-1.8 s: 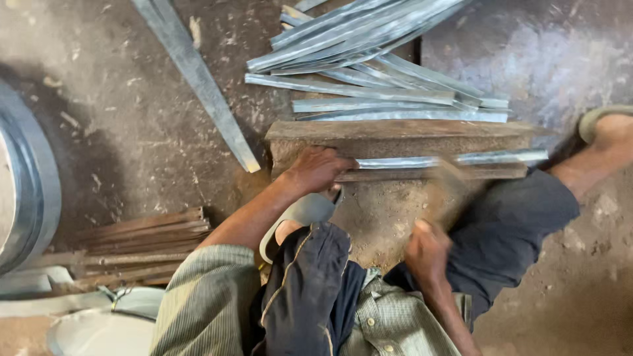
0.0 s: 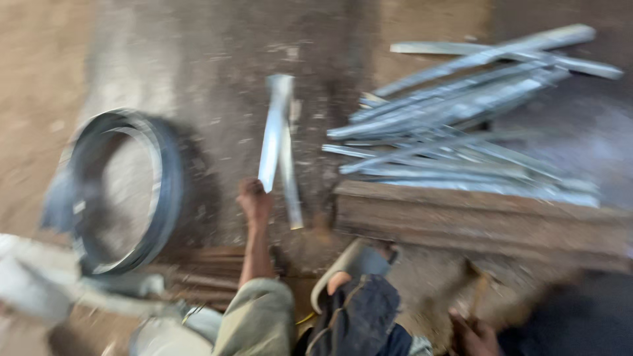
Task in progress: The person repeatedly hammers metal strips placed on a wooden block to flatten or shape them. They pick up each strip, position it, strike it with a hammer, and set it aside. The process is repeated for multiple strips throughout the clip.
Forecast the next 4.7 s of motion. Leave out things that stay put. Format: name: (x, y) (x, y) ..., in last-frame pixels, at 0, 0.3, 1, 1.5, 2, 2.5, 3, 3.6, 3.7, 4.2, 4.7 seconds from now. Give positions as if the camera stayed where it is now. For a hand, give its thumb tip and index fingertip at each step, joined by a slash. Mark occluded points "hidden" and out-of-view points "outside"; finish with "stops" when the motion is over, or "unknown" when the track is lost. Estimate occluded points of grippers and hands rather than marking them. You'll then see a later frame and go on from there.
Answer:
wooden-handled hammer: (479, 292) (492, 296) outside outside outside (554, 278) (505, 262) (570, 253) outside outside (555, 300)
galvanized metal strip: (274, 133) (412, 214) (418, 227) (407, 230) (407, 229) (426, 231) (449, 235) (450, 235) (456, 238) (439, 235) (424, 234)
left hand: (252, 168)/(258, 169) (365, 219)/(367, 213) (400, 258)/(410, 225) (388, 235)/(399, 225) (385, 235)/(397, 225) (403, 252)/(420, 226) (415, 243)/(436, 230) (414, 242)/(442, 232) (414, 241)/(442, 233) (400, 245)/(427, 231) (395, 252)/(413, 230)
right hand: (451, 299)/(457, 319) (466, 306)/(464, 329) outside (615, 341)/(593, 340) (599, 336)/(595, 340) (545, 307)/(537, 323) (512, 299)/(511, 322) (524, 316)/(513, 326) (541, 336)/(525, 335) (562, 347)/(540, 337) (510, 320)/(505, 329)

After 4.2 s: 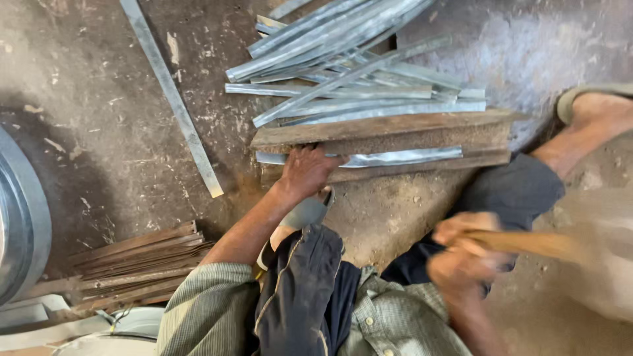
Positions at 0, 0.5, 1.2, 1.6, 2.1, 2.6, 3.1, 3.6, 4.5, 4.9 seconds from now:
wooden-handled hammer: (564, 246) (459, 192) (460, 151) (435, 161) (491, 159) (494, 185) (410, 204) (408, 207) (508, 161) (398, 164)
galvanized metal strip: (360, 160) (346, 162) (331, 161) (322, 162) (311, 161) (309, 166) (212, 94) (325, 161) (384, 156) (382, 157)
left hand: (326, 179)/(348, 159) (323, 187)/(335, 161) (302, 171)/(323, 160) (301, 172)/(319, 164) (296, 169)/(305, 168) (287, 171)/(305, 166) (285, 161)/(278, 157) (352, 189)/(354, 181) (329, 188)/(345, 162) (323, 193)/(342, 162)
right hand: (469, 228)/(452, 226) (428, 219)/(425, 227) (448, 207)/(438, 223) (432, 211)/(427, 227) (455, 218)/(447, 225) (445, 215)/(435, 229) (396, 230)/(402, 245) (390, 232)/(393, 250) (479, 222)/(461, 223) (410, 201)/(420, 221)

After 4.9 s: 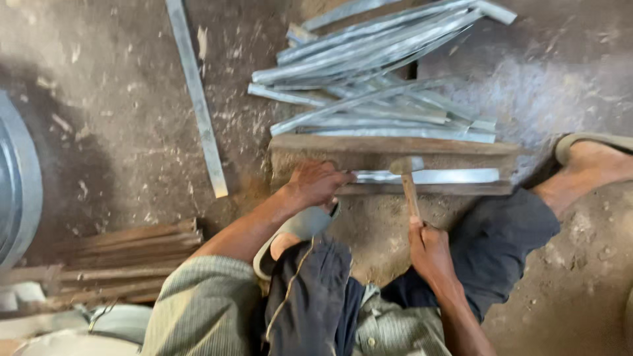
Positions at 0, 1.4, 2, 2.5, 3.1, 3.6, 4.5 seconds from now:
wooden-handled hammer: (408, 186) (459, 177) (597, 246) (597, 288) (430, 194) (419, 192) (419, 190)
galvanized metal strip: (394, 177) (348, 175) (342, 176) (332, 179) (333, 175) (337, 177) (371, 179)
left hand: (332, 205)/(354, 178) (298, 181)/(318, 176) (287, 176)/(304, 176) (274, 182)/(292, 178) (271, 176)/(290, 169) (286, 184)/(299, 176) (313, 187)/(327, 180)
right hand: (418, 223)/(423, 244) (451, 231)/(448, 239) (519, 267)/(501, 267) (536, 269)/(519, 270) (441, 234)/(444, 254) (428, 228)/(427, 248) (423, 232)/(422, 251)

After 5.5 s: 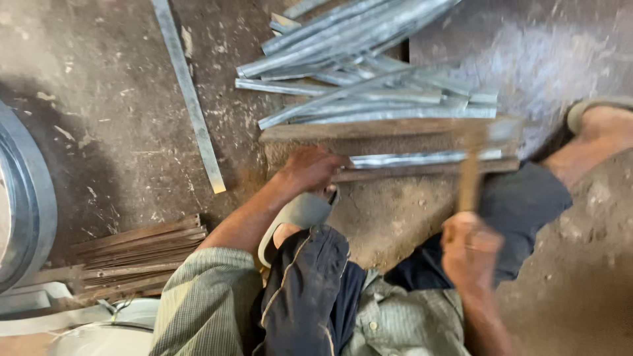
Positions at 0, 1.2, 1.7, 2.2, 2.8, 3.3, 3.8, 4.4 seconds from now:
wooden-handled hammer: (472, 158) (466, 195) (400, 176) (395, 174) (423, 184) (446, 161) (514, 192) (431, 178)
galvanized metal strip: (398, 159) (414, 161) (422, 158) (423, 159) (404, 161) (389, 162) (374, 166) (358, 164)
left hand: (333, 189)/(349, 166) (330, 191)/(343, 165) (332, 183)/(352, 165) (331, 185)/(352, 165) (334, 195)/(339, 169) (300, 179)/(328, 170) (288, 182)/(313, 177) (272, 180)/(296, 175)
right hand: (453, 215)/(449, 231) (428, 212)/(425, 223) (410, 209)/(411, 227) (397, 215)/(395, 235) (415, 213)/(415, 231) (437, 211)/(430, 228) (464, 218)/(447, 230) (432, 216)/(427, 240)

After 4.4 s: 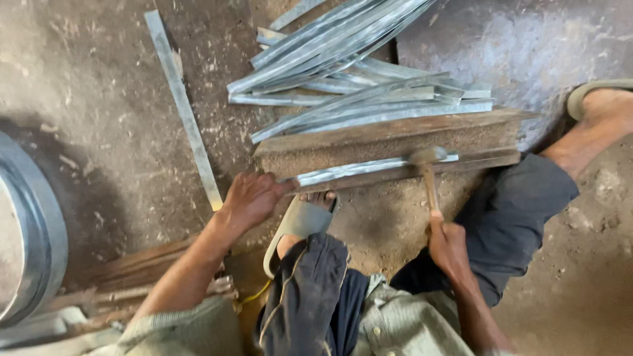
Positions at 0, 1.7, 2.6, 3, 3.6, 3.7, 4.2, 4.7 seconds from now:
wooden-handled hammer: (429, 178) hidden (425, 224) (438, 186) (517, 149) (606, 235) (597, 228) (466, 186)
galvanized metal strip: (356, 168) (358, 69) stops
galvanized metal strip: (184, 111) (120, 76) (377, 157) (354, 161) (336, 166) (331, 168) (320, 168) (350, 167)
left hand: (270, 192)/(294, 185) (179, 172)/(201, 174) (327, 192)/(331, 168) (318, 181)/(321, 165) (299, 181)/(305, 163) (295, 184)/(300, 167) (283, 181)/(291, 164) (309, 179)/(317, 164)

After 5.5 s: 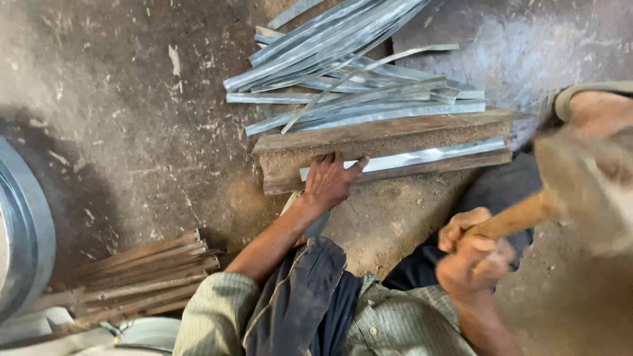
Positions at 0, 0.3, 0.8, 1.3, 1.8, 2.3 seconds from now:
wooden-handled hammer: (549, 203) (457, 147) (547, 154) (563, 219) (472, 200) (426, 176)
galvanized metal strip: (403, 159) (407, 155) (400, 158) (382, 162) (367, 163) (355, 164)
left hand: (353, 179)/(367, 157) (351, 172)/(374, 153) (345, 175)/(360, 161) (328, 195)/(343, 163) (324, 196)/(333, 162) (303, 172)/(322, 164)
right hand: (458, 225)/(443, 235) (448, 213)/(438, 231) (468, 221)/(456, 227) (459, 227)/(446, 237) (430, 218)/(424, 231) (428, 218)/(429, 228)

